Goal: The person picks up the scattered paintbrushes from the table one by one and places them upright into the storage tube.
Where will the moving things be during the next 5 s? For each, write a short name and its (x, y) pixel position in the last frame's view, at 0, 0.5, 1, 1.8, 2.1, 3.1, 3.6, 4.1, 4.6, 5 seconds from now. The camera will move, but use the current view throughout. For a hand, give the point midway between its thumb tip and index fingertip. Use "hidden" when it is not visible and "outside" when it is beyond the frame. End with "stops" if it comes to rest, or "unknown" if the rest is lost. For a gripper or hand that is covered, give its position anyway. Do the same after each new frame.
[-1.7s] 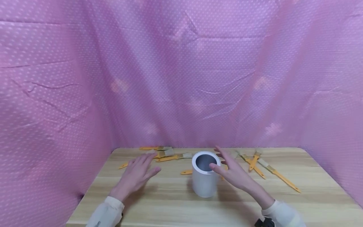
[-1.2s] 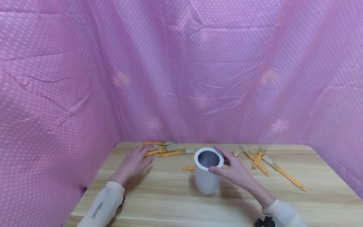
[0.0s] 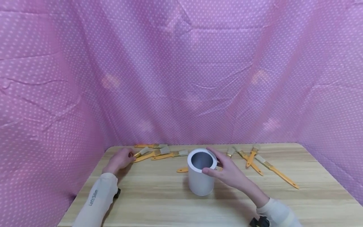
small orange-handled paintbrush: (135, 156) (137, 148) (153, 147) (184, 152) (188, 145) (198, 160) stops
left hand: (134, 157) (136, 148) (153, 146) (180, 151) (184, 144) (182, 140) (165, 136) (154, 146) (149, 157) (149, 158)

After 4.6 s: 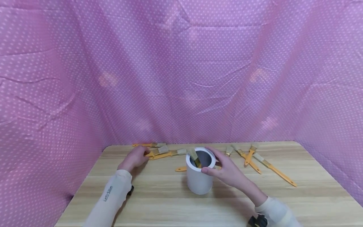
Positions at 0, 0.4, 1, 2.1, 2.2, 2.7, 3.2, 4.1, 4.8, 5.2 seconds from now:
wide orange-handled paintbrush: (152, 153) (152, 154) (153, 149) (165, 133) (167, 132) (177, 136) (186, 141) (207, 158) stops
left hand: (147, 156) (148, 157) (149, 152) (161, 137) (163, 137) (176, 141) (186, 145) (162, 131) (149, 136) (146, 140)

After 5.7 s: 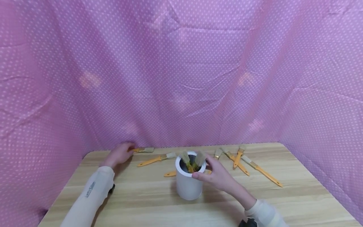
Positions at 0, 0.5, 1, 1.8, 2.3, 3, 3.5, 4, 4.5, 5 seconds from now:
short orange-handled paintbrush: (138, 150) (139, 154) (140, 151) (171, 152) (180, 149) (181, 151) (189, 171) stops
left hand: (133, 149) (133, 156) (134, 154) (165, 159) (177, 154) (179, 155) (176, 151) (162, 150) (153, 158) (152, 160)

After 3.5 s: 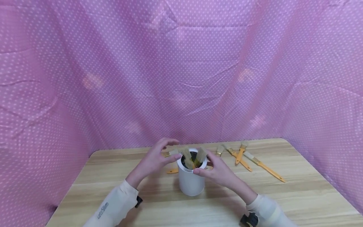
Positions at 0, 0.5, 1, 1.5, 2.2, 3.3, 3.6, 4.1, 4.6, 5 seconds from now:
orange-handled paintbrush: (165, 155) (165, 155) (160, 157) (160, 157) (159, 155) (170, 139) (174, 137) (177, 141) (179, 144) (189, 162)
left hand: (178, 149) (164, 149) (156, 156) (155, 159) (154, 158) (167, 145) (172, 145) (176, 147) (179, 152) (180, 150)

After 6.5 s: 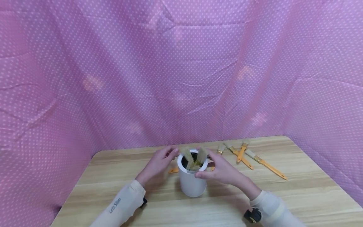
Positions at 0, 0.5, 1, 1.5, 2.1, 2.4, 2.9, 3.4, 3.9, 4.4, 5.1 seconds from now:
orange-handled paintbrush: (177, 170) (177, 170) (176, 168) (166, 164) (165, 162) (165, 161) (163, 156) (167, 145) (170, 135) (176, 144) (190, 160)
left hand: (176, 151) (175, 166) (167, 169) (152, 167) (161, 163) (161, 163) (159, 159) (162, 151) (171, 145) (177, 151) (187, 164)
right hand: (194, 160) (193, 160) (193, 161) (193, 161) (193, 158) (193, 158) (192, 160) (192, 163) (192, 160) (192, 161) (201, 163)

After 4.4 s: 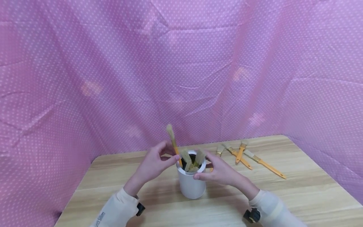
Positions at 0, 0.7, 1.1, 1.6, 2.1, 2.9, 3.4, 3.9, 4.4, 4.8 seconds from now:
orange-handled paintbrush: (175, 147) (189, 162) stops
long orange-handled paintbrush: (264, 163) (264, 163) (264, 163) (264, 163) (264, 163) (264, 165) (263, 167) (251, 155) (227, 141) (205, 130)
left hand: (176, 153) (186, 166) (185, 163) (180, 157) stops
right hand: (191, 163) (201, 165) (218, 151) (239, 145) (261, 157) (259, 166) (258, 167) (247, 156) (225, 145) (202, 135)

